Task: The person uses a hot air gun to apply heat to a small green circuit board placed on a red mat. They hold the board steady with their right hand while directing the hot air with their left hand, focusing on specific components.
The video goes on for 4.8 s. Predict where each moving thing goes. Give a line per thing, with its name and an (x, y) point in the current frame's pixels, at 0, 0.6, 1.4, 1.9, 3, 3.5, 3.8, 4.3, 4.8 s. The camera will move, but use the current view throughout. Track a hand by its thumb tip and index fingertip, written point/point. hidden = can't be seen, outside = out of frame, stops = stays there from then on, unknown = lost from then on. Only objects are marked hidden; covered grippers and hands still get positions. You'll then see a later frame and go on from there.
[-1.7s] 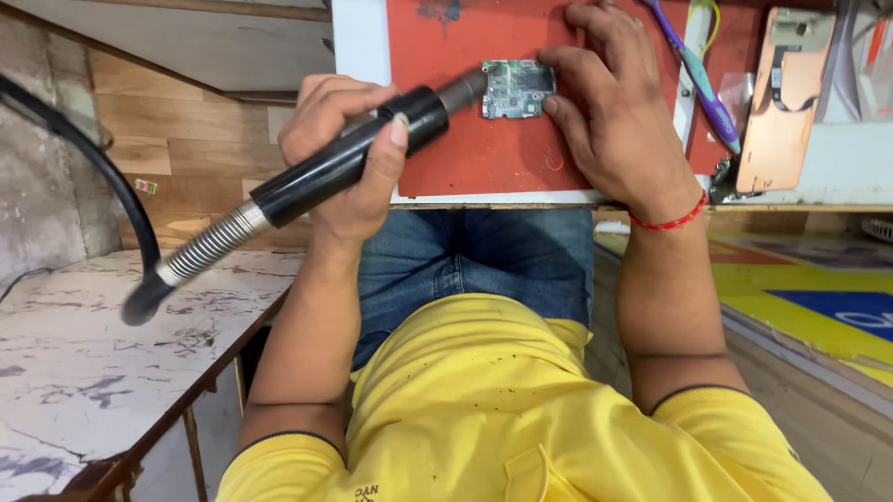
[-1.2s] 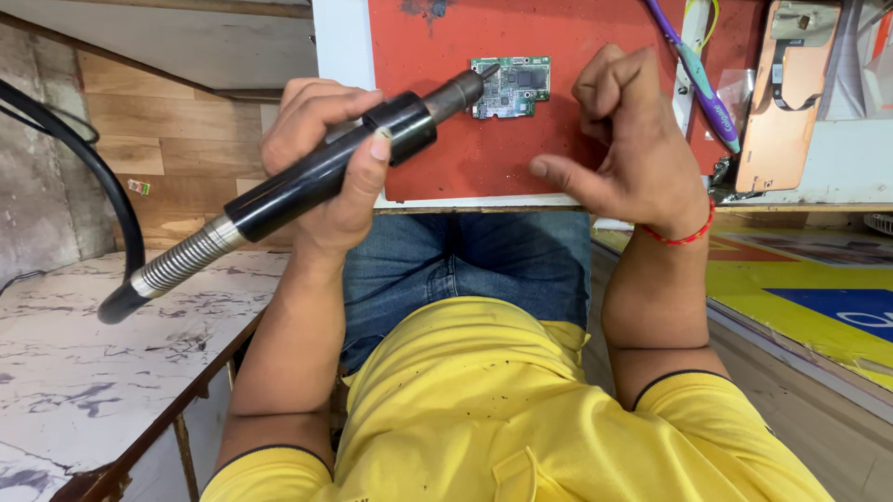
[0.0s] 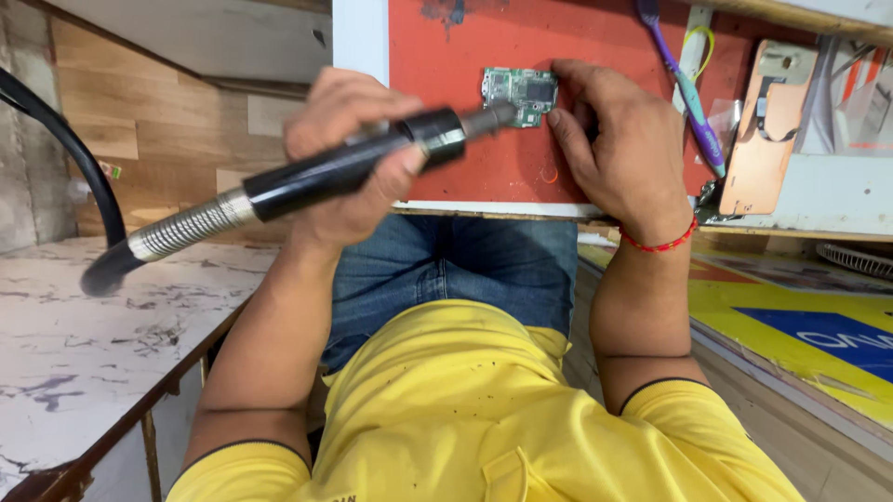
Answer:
black hot air gun: (329, 173) (324, 160) (333, 182) (334, 181) (336, 160) (334, 160) (340, 169) (355, 176) (358, 176)
left hand: (418, 144)/(406, 102) (410, 131)/(394, 99) (416, 162)/(406, 128) (410, 159)/(400, 121) (429, 144)/(414, 109) (417, 127)/(400, 94) (430, 151)/(415, 115) (437, 155)/(418, 120) (446, 164)/(425, 115)
right hand: (553, 115)/(557, 69) (558, 100)/(565, 55) (548, 110)/(560, 62) (543, 110)/(556, 61) (551, 114)/(556, 72) (568, 94)/(568, 55) (559, 99)/(561, 53) stops

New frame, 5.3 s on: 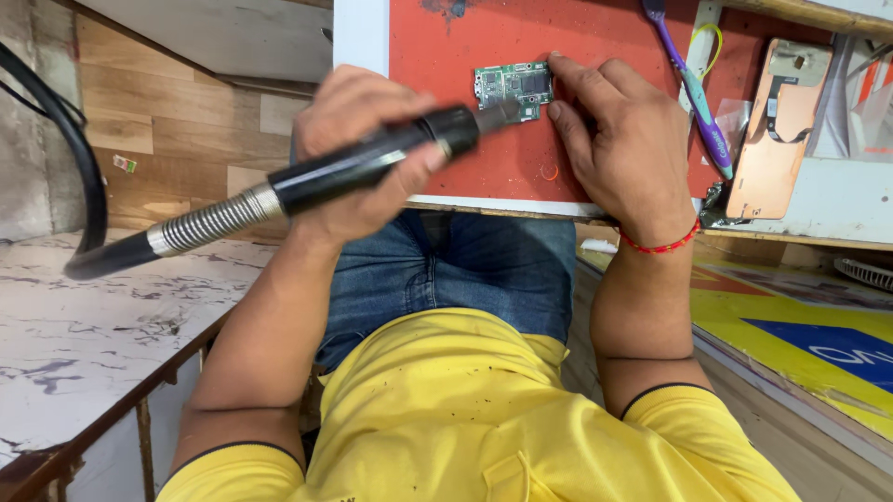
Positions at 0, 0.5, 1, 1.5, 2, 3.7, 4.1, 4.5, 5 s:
black hot air gun: (352, 167) (349, 165) (359, 165) (358, 162) (328, 149) (305, 162) (295, 158) (310, 163) (330, 158)
small green circuit board: (511, 89) (513, 91) (513, 88) (520, 81) (542, 66) (510, 81) stops
left hand: (436, 155)/(421, 109) (438, 154)/(422, 104) (442, 146)/(422, 98) (441, 146)/(422, 105) (414, 119)/(398, 90) (390, 128)/(378, 103) (387, 128)/(373, 95) (398, 132)/(382, 101) (403, 126)/(392, 101)
right hand: (555, 106)/(555, 59) (557, 109)/(557, 64) (552, 104)/(557, 63) (556, 97)/(557, 50) (580, 86)/(585, 41) (525, 113)/(502, 48) unknown

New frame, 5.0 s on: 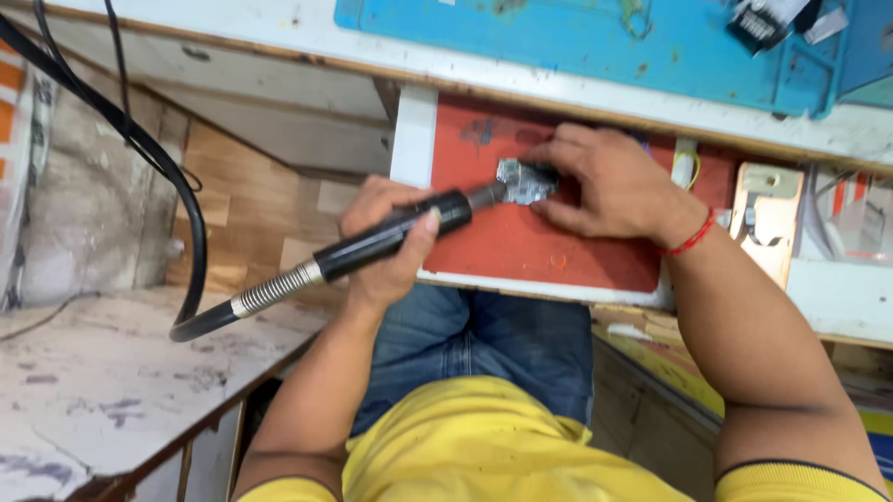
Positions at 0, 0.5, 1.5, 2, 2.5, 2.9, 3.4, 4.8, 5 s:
black hot air gun: (377, 241) (372, 232) (355, 230) (361, 228) (358, 227) (372, 244) (370, 236) (356, 233) (355, 232)
small green circuit board: (526, 181) (524, 183) (516, 180) (518, 176) (511, 171) (511, 171) (510, 186) (513, 178) (531, 171)
left hand: (438, 219)/(430, 199) (435, 215)/(429, 196) (417, 208)/(412, 190) (428, 213)/(416, 187) (425, 211)/(413, 188) (436, 221)/(429, 194) (440, 226)/(429, 195) (424, 211)/(417, 193) (419, 213)/(412, 194)
right hand: (544, 206)/(528, 157) (545, 207)/(523, 160) (535, 205)/(526, 159) (537, 200)/(529, 155) (534, 195)/(528, 149) (551, 178)/(541, 148) (550, 191)/(539, 162) (550, 189)/(548, 162) (562, 189)/(558, 149)

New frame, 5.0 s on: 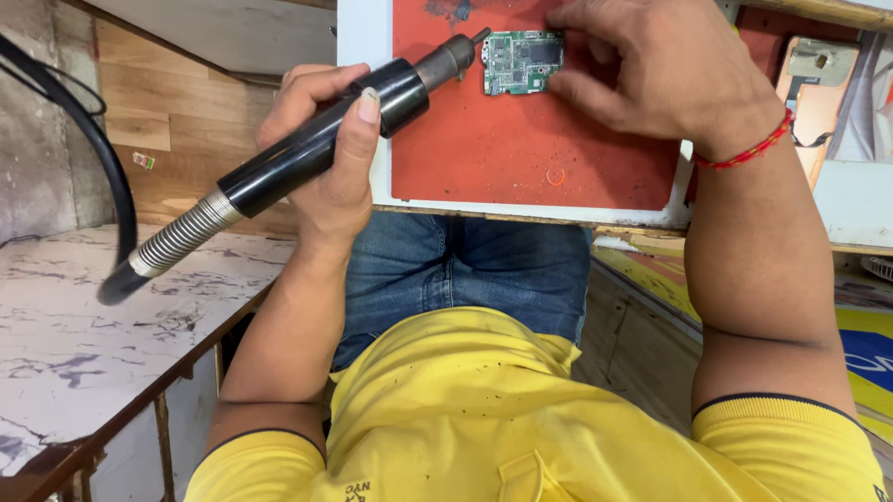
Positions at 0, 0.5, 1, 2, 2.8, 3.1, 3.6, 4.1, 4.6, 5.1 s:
black hot air gun: (307, 151) (312, 149) (331, 168) (335, 170) (315, 154) (330, 157) (337, 159) (351, 166) (318, 166) (328, 161)
small green circuit board: (522, 61) (520, 65) (517, 71) (515, 68) (509, 77) stops
left hand: (384, 122)/(374, 97) (393, 123)/(377, 92) (407, 133)/(389, 105) (402, 129)/(386, 101) (380, 122)/(372, 89) (397, 122)/(390, 93) (412, 135)/(404, 105) (424, 153)/(421, 109) (389, 137)/(382, 93) (400, 139)/(395, 99)
right hand: (560, 84)/(556, 28) (547, 101)/(539, 35) (546, 101)/(539, 40) (543, 102)/(535, 44) (541, 102)/(531, 42) (537, 104)/(523, 42) (538, 105)/(527, 43) (537, 106)/(527, 43) (540, 106)/(526, 43) (547, 107)/(530, 43)

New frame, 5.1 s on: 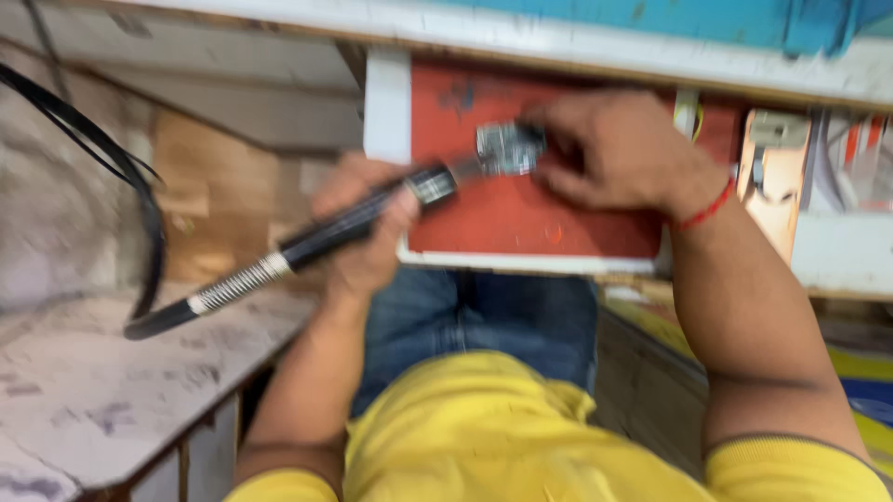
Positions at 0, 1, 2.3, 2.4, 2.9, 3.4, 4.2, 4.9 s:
black hot air gun: (352, 223) (350, 217) (355, 225) (368, 229) (355, 234) (345, 227) (360, 216) (353, 216)
small green circuit board: (509, 148) (504, 141) (508, 136) (508, 135) (509, 137) (506, 135) (496, 140) (487, 142)
left hand: (414, 203)/(410, 170) (432, 198)/(419, 161) (424, 197)/(409, 163) (436, 203)/(421, 172) (425, 200)/(408, 173) (414, 191)/(399, 172) (428, 188)/(406, 159) (422, 184)/(401, 153)
right hand: (544, 172)/(526, 120) (544, 149)/(530, 110) (533, 165)/(529, 114) (528, 168)/(524, 113) (531, 163)/(520, 115) (531, 160)/(529, 109) (538, 147)/(530, 113) (526, 145)/(516, 114)

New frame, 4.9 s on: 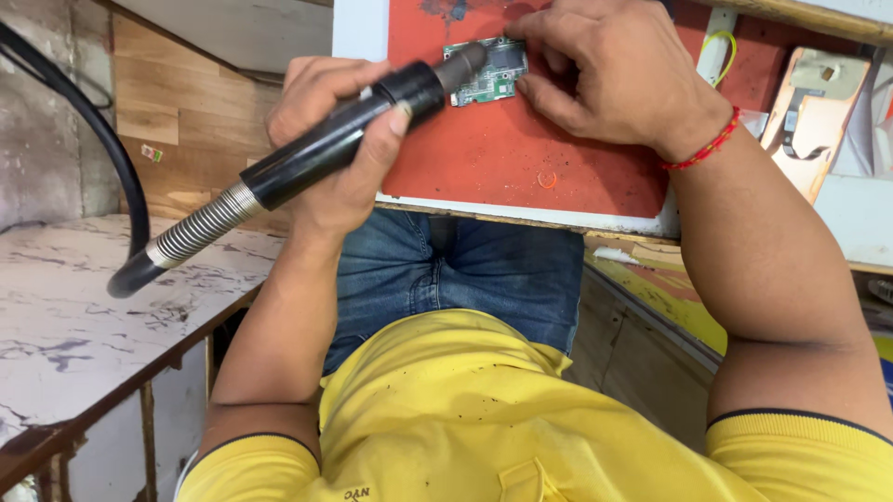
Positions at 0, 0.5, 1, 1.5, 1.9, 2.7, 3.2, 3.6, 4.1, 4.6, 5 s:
black hot air gun: (325, 148) (325, 145) (330, 162) (321, 160) (324, 154) (320, 149) (332, 154) (314, 161) (318, 158) (299, 155) (311, 156)
small green circuit board: (486, 71) (489, 56) (491, 58) (492, 61) (491, 60) (485, 54) (483, 69) (487, 73) (491, 61) (505, 60) (504, 74)
left hand: (406, 115)/(383, 76) (392, 110)/(375, 76) (410, 132)/(393, 95) (399, 124)/(384, 97) (399, 122)/(389, 99) (386, 115)/(368, 80) (413, 127)/(388, 88) (389, 123)/(375, 85) (400, 131)/(384, 98) (378, 122)/(366, 92) (389, 125)/(373, 100)
right hand: (529, 77)/(521, 39) (538, 68)/(532, 39) (537, 71)/(532, 35) (533, 73)/(527, 32) (533, 72)/(524, 29) (527, 68)/(518, 23) (531, 81)/(517, 34) (526, 88)/(527, 42) (538, 75)/(534, 39) (548, 74)/(543, 39) (531, 100)/(521, 36)

